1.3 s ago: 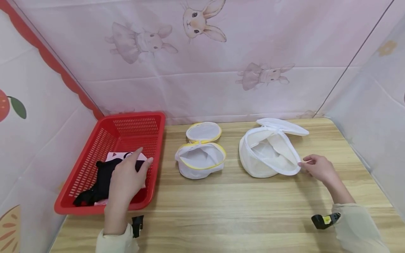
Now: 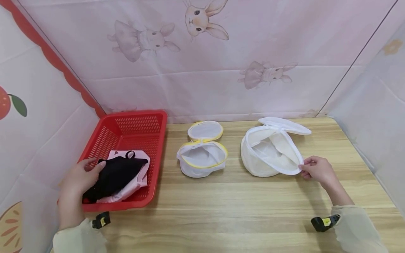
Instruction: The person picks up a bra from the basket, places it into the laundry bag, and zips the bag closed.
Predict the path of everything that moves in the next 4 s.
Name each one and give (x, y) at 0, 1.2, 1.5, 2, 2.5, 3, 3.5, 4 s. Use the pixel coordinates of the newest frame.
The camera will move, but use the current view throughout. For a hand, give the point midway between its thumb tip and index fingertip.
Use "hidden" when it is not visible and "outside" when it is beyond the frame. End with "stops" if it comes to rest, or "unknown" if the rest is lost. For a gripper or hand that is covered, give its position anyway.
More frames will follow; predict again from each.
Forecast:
left hand: (97, 160) (101, 180) (103, 177) unknown

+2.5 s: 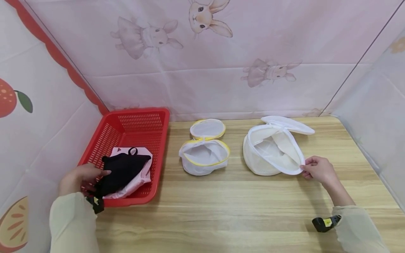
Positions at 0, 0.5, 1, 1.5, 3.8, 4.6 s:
black bra: (123, 171) (124, 171) (122, 170) (124, 170) hidden (112, 161)

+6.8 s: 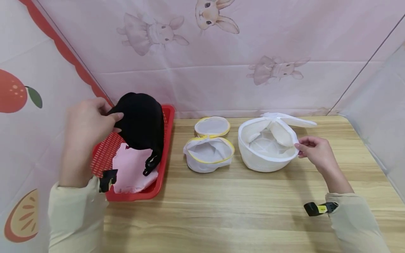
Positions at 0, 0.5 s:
black bra: (140, 122) (157, 106)
left hand: (116, 117) (134, 102)

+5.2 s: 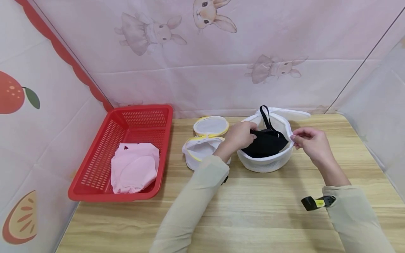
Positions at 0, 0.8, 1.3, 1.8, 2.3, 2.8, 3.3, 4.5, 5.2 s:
black bra: (266, 142) (267, 145) (269, 144) (271, 144) (271, 144) (271, 144) (271, 144) (270, 149) (268, 152)
large white mesh laundry bag: (266, 145) (266, 146) (266, 146) (268, 144) (269, 144) (269, 145) (271, 144) (274, 148) (271, 150)
left hand: (253, 136) (261, 133) (259, 134) (236, 133) (234, 137) (238, 133) (239, 132) (249, 138) (249, 140)
right hand: (288, 136) (281, 138) (288, 138) (293, 140) (293, 141) (295, 142) (288, 138) (271, 139) (258, 141)

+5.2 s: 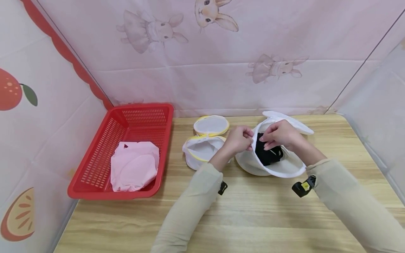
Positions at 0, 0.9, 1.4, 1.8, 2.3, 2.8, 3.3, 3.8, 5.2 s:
left hand: (250, 139) (248, 139) (246, 138) (244, 137) (243, 137) stops
right hand: (259, 140) (251, 148) (256, 144) (274, 134) (307, 125) (307, 130) (304, 132) (302, 133) (307, 134)

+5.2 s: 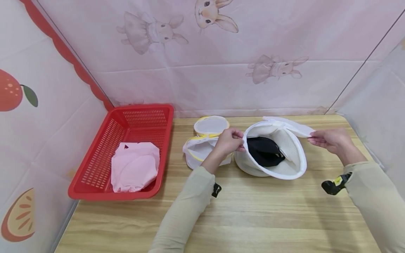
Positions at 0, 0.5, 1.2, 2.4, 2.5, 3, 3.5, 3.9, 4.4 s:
left hand: (241, 140) (241, 140) (239, 139) (237, 138) (238, 138) (238, 138) (239, 136) (238, 141) (235, 147)
right hand: (307, 134) (311, 129) (314, 117) (306, 140) (304, 143) (300, 146) (299, 145) (299, 144) (293, 131)

